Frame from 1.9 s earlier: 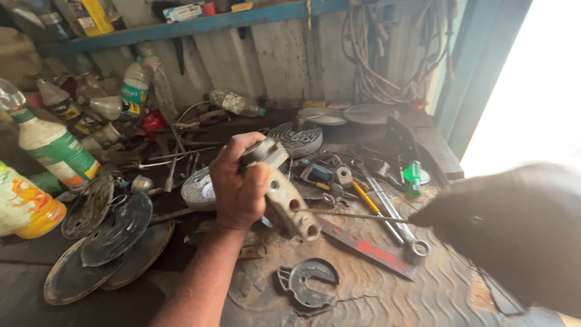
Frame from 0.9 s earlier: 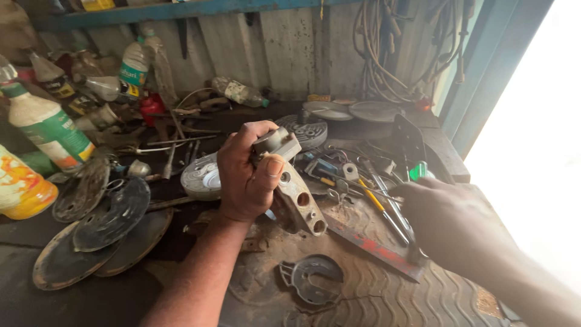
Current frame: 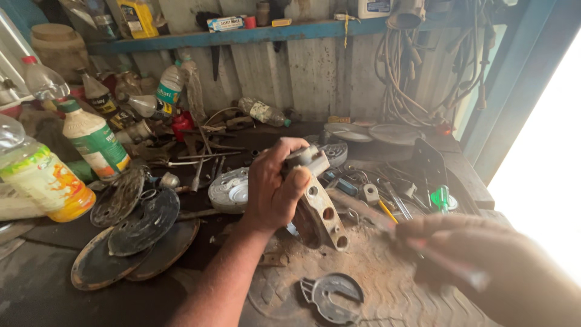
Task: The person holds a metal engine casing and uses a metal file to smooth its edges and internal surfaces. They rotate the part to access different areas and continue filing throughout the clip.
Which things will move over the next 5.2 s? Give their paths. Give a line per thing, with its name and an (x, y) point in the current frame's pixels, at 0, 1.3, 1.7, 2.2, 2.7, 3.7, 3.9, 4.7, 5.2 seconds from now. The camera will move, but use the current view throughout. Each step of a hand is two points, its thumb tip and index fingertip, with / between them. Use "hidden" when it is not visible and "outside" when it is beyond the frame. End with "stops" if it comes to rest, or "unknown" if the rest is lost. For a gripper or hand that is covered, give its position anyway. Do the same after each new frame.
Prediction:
flat red and grey metal file: (409, 238) (366, 232) (368, 223) hidden hidden (478, 255) (443, 244) (337, 211) (344, 207)
black round notched cover: (335, 298) (331, 300) (349, 295) (393, 226) hidden hidden hidden hidden hidden
left hand: (305, 172)/(307, 147) (306, 165)/(312, 148) (296, 160)/(305, 144) (286, 154)/(299, 143) (295, 157)/(303, 142) (311, 165)/(316, 145) (307, 165)/(317, 144) (306, 161)/(314, 140) (302, 155)/(315, 138)
right hand: (421, 245)/(409, 248) (350, 312)/(335, 285) (365, 295)/(346, 280) (416, 232)/(415, 219) (395, 193)/(379, 170) (362, 239)/(360, 221) (355, 261)/(353, 242) (358, 241)/(349, 215) (371, 234)/(354, 206)

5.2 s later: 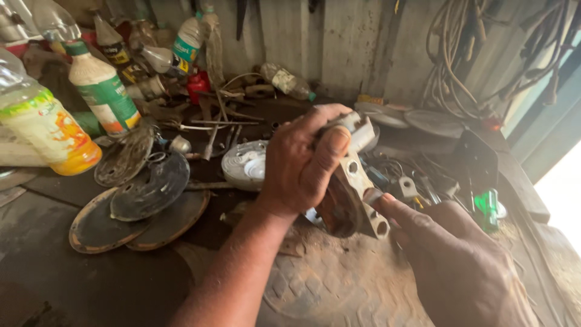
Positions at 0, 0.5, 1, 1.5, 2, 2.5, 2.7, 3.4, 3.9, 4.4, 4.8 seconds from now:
metal engine casing: (350, 182) (344, 179) (346, 181) (334, 262) (361, 263) (366, 302) (384, 311) outside outside outside outside
flat red and grey metal file: (376, 200) (376, 191) (376, 188) (449, 162) outside outside outside outside outside outside outside
left hand: (337, 131)/(351, 113) (339, 134)/(344, 117) (343, 132)/(347, 121) (424, 201)/(385, 225) (401, 263)/(370, 203) (406, 284)/(361, 227) (423, 302)/(366, 225) outside/(396, 270) outside/(446, 257) outside/(453, 325) outside
right hand: (399, 234)/(383, 199) (390, 228)/(382, 190) (388, 211)/(388, 185) (445, 171)/(443, 158) outside outside outside outside outside outside outside

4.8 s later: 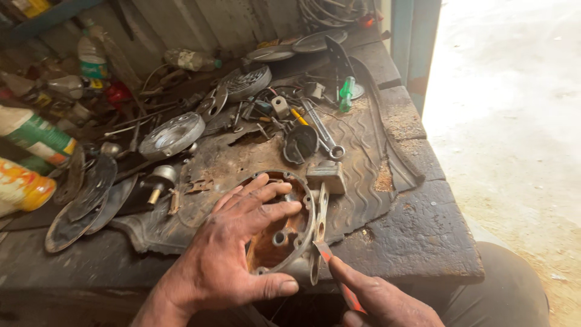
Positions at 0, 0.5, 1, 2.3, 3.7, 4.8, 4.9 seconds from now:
metal engine casing: (283, 223) (267, 212) (242, 174) (286, 137) (295, 146) (296, 139) (295, 145)
flat red and grey metal file: (343, 283) (339, 266) (346, 241) (323, 175) (338, 163) (353, 184) (350, 197)
left hand: (293, 290)/(292, 205) (272, 268)/(278, 194) (203, 179)/(257, 156) (259, 64)/(275, 86) (276, 72)/(285, 91) (276, 69)/(284, 87) (278, 70)/(284, 86)
right hand: (350, 307)/(322, 249) (355, 290)/(345, 252) (369, 234)/(376, 176) (344, 220)/(334, 181) (347, 185)/(332, 146) (365, 209)/(351, 173) (355, 210)/(341, 177)

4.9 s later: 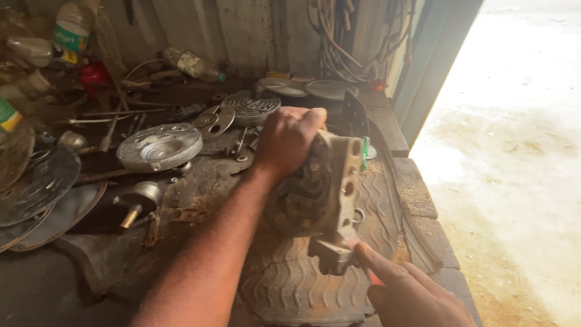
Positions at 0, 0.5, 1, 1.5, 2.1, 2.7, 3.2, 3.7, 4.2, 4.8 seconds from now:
metal engine casing: (316, 193) (317, 184) (317, 200) (311, 205) (234, 194) (240, 199) (246, 198) (244, 196) (245, 199) (248, 200)
flat red and grey metal file: (365, 263) (366, 237) (369, 226) (357, 252) (348, 244) (339, 256) (343, 256) (343, 262) (289, 229) (296, 228)
left hand: (323, 109)/(316, 125) (315, 111)/(307, 129) (321, 121)/(314, 137) (316, 122)/(310, 132) (217, 98)/(237, 118) (227, 96)/(265, 101) (249, 118)/(280, 108) (254, 121)/(282, 113) (259, 121)/(291, 117) (260, 120)/(289, 114)
right hand: (369, 280)/(359, 238) (374, 270)/(366, 228) (369, 263)/(366, 237) (358, 247)/(355, 250) (358, 252)/(353, 247) (357, 253)/(350, 252) (353, 290)/(339, 244) (322, 272)/(313, 212) (311, 265)/(297, 231) (312, 256)/(298, 223)

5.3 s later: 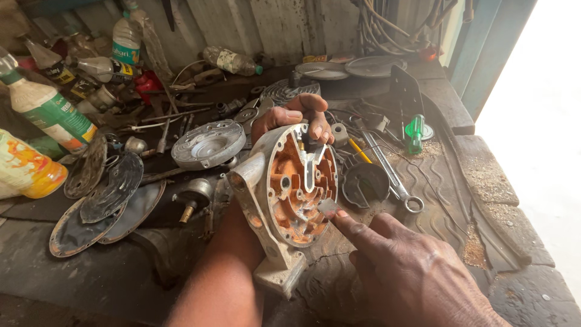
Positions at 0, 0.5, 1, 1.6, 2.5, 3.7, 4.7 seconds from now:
metal engine casing: (289, 194) (288, 195) (289, 200) (288, 197) (291, 194) (319, 197) (329, 197)
flat red and grey metal file: (332, 213) (336, 213) (330, 222) (330, 215) (333, 209) (355, 238) (348, 187)
left hand: (292, 116)/(322, 109) (293, 116)/(322, 108) (299, 120)/(329, 110) (299, 120)/(328, 109) (301, 119)/(331, 109) (299, 103)/(317, 125) (303, 104)/(321, 123)
right hand: (360, 258)/(341, 218) (368, 255)/(346, 218) (356, 264)/(336, 225) (365, 259)/(345, 226) (368, 258)/(346, 221) (364, 266)/(362, 227) (374, 247)/(364, 204)

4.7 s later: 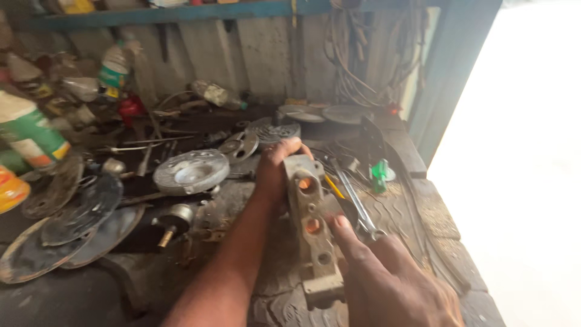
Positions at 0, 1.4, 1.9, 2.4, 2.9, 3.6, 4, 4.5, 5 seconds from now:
metal engine casing: (311, 225) (318, 220) (315, 213) (316, 209) (318, 211) (320, 215) (320, 214) stops
flat red and grey metal file: (332, 216) (345, 267) (476, 260) (438, 202) (372, 282) (366, 280) (367, 281) (365, 284) (370, 280)
left hand: (295, 139)/(309, 157) (293, 138)/(306, 153) (285, 125)/(301, 150) (287, 125)/(305, 149) stops
right hand: (353, 273)/(346, 233) (358, 311)/(349, 266) (396, 282)/(382, 252) (403, 263)/(400, 260) (406, 286)/(416, 293) (404, 278)/(411, 285) (405, 283)/(410, 287) (408, 285)/(409, 290) (407, 287)/(411, 289)

